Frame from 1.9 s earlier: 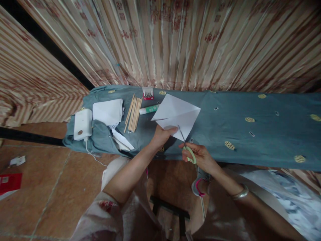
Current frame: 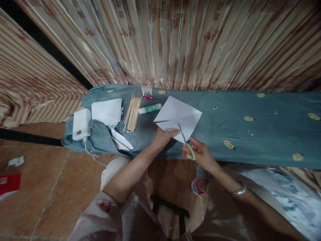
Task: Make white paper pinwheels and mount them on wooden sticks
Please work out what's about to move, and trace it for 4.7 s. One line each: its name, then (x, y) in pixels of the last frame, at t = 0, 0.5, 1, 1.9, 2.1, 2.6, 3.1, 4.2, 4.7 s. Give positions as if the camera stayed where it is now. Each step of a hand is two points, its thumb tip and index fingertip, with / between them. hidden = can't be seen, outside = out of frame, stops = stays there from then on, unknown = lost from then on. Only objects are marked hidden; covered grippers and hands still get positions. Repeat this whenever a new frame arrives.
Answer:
white square paper sheet: (178, 118) (178, 118) (177, 118) (185, 125) (190, 135) (194, 119) (178, 121) (168, 111) (168, 111)
green-handled scissors: (187, 145) (187, 145) (187, 144) (225, 122) (213, 124) (218, 122) (201, 127) (189, 146) (188, 146)
left hand: (181, 132)/(176, 125) (181, 131)/(176, 125) (180, 131)/(176, 126) (179, 138)/(178, 132) (182, 143)/(182, 139) (175, 122)/(181, 125) (171, 121)/(172, 123) (159, 113)/(163, 114) (158, 113)/(164, 114)
right hand: (181, 148)/(181, 143) (181, 149)/(182, 145) (180, 148)/(180, 143) (212, 126)/(213, 122) (204, 133)/(206, 127) (205, 124)/(209, 123) (191, 130)/(193, 130) (193, 149)/(181, 152) (191, 150)/(180, 151)

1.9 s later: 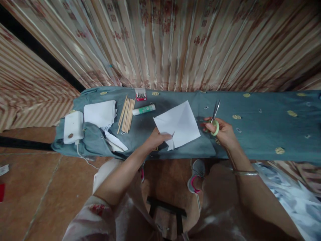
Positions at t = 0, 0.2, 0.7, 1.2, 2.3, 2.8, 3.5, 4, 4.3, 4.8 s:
white square paper sheet: (178, 125) (182, 134) (186, 119) (171, 121) (161, 112) (161, 112) (164, 112) (163, 113) (163, 114) (166, 116)
green-handled scissors: (214, 121) (203, 123) (208, 121) (192, 126) (182, 145) stops
left hand: (172, 137)/(171, 132) (175, 142)/(175, 139) (167, 122)/(174, 125) (164, 121)/(166, 123) (152, 114)/(156, 115) (151, 114)/(157, 115) (155, 116)/(159, 116) (156, 116)/(159, 116) (164, 125)/(161, 114) (166, 128)/(163, 117)
right hand: (202, 125)/(203, 121) (195, 131)/(197, 126) (196, 123)/(200, 122) (183, 129)/(185, 129) (184, 148)/(174, 151) (183, 148)/(174, 150) (180, 148)/(173, 148) stops

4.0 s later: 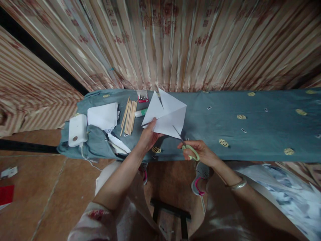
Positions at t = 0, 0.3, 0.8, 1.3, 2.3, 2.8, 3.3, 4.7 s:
white square paper sheet: (166, 114) (166, 115) (169, 118) (169, 118) (170, 120) (164, 117) (183, 134) (162, 115)
green-handled scissors: (185, 145) (185, 145) (185, 145) (185, 144) (185, 144) (192, 147) (216, 123) (186, 142)
left hand: (158, 117)/(161, 118) (167, 127)/(163, 116) (169, 130)/(165, 118) (170, 130)/(166, 119) (170, 131)/(167, 121) (164, 127)/(160, 116) (178, 142)/(175, 133) (170, 124)/(163, 114)
right hand: (183, 151)/(177, 150) (182, 150)/(178, 149) (182, 150)/(177, 149) (182, 150)/(177, 149) (180, 150)/(179, 150) (192, 152)/(187, 153) (206, 126)/(206, 124) (180, 143)/(177, 143)

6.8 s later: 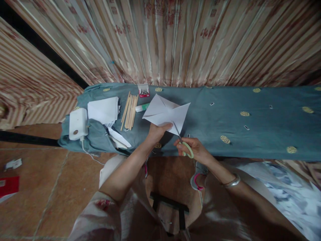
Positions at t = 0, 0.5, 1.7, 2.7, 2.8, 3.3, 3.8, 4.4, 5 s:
white square paper sheet: (167, 113) (168, 114) (170, 116) (169, 116) (169, 115) (166, 113) (172, 120) (180, 125) (178, 123)
green-handled scissors: (182, 143) (182, 141) (183, 141) (183, 140) (182, 140) (186, 147) (210, 136) (208, 121) (208, 124)
left hand: (173, 125)/(168, 114) (175, 127)/(171, 117) (177, 129)/(173, 122) (176, 128)/(172, 119) (176, 128)/(172, 119) (173, 126)/(168, 114) (177, 134)/(172, 123) (170, 122)/(167, 114) (143, 111)/(144, 105)
right hand: (175, 146)/(175, 149) (174, 146)/(176, 148) (174, 144)/(177, 148) (174, 144)/(178, 149) (174, 144)/(178, 149) (179, 154)/(183, 154) (205, 140)/(209, 136) (209, 127)/(215, 120) (212, 125)/(216, 116)

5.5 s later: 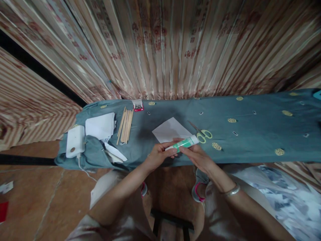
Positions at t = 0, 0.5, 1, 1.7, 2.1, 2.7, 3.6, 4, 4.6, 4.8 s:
green and white glue stick: (185, 143) (188, 130) (187, 127) (178, 124) (175, 125) (173, 125) (171, 125) (169, 126) (171, 128) (173, 128)
white glue stick cap: (170, 150) (154, 141) (149, 136) (143, 131) stops
left hand: (179, 150)/(180, 148) (162, 141)/(161, 140) (148, 135)/(153, 125) (179, 153)/(178, 139) (179, 154)/(178, 139) stops
right hand: (179, 146)/(174, 142) (188, 127)/(184, 132) (184, 130)/(183, 130) (175, 132)/(178, 129) (174, 133)/(177, 131) (172, 133)/(176, 130) (170, 133)/(174, 129) (169, 134)/(173, 130) (171, 136)/(174, 133) (173, 136)/(176, 134)

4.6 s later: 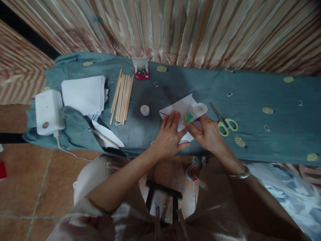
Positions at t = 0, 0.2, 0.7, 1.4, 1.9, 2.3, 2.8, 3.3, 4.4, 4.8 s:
green and white glue stick: (195, 113) (197, 114) (198, 109) (195, 106) (197, 108) (196, 110) (191, 108) (223, 102) (212, 110) (206, 112)
white glue stick cap: (145, 110) (145, 110) (145, 110) (145, 110) (145, 110) (145, 110) (145, 110) (145, 110) (172, 110) (179, 114)
left hand: (191, 146)/(190, 128) (192, 146)/(190, 129) (191, 147)/(192, 128) (190, 147)/(191, 129) (191, 147)/(191, 129) (191, 147)/(191, 129) (191, 147)/(190, 130) (192, 147)/(192, 128) (173, 116)/(170, 108) (181, 121)/(177, 111)
right hand: (185, 122)/(189, 118) (188, 123)/(191, 119) (188, 118)/(191, 114) (185, 116)/(189, 112) (187, 118)/(191, 114) (186, 120)/(190, 115) (182, 117)/(186, 113) (206, 108)/(206, 105) (212, 109)/(210, 111) (208, 112)/(206, 111)

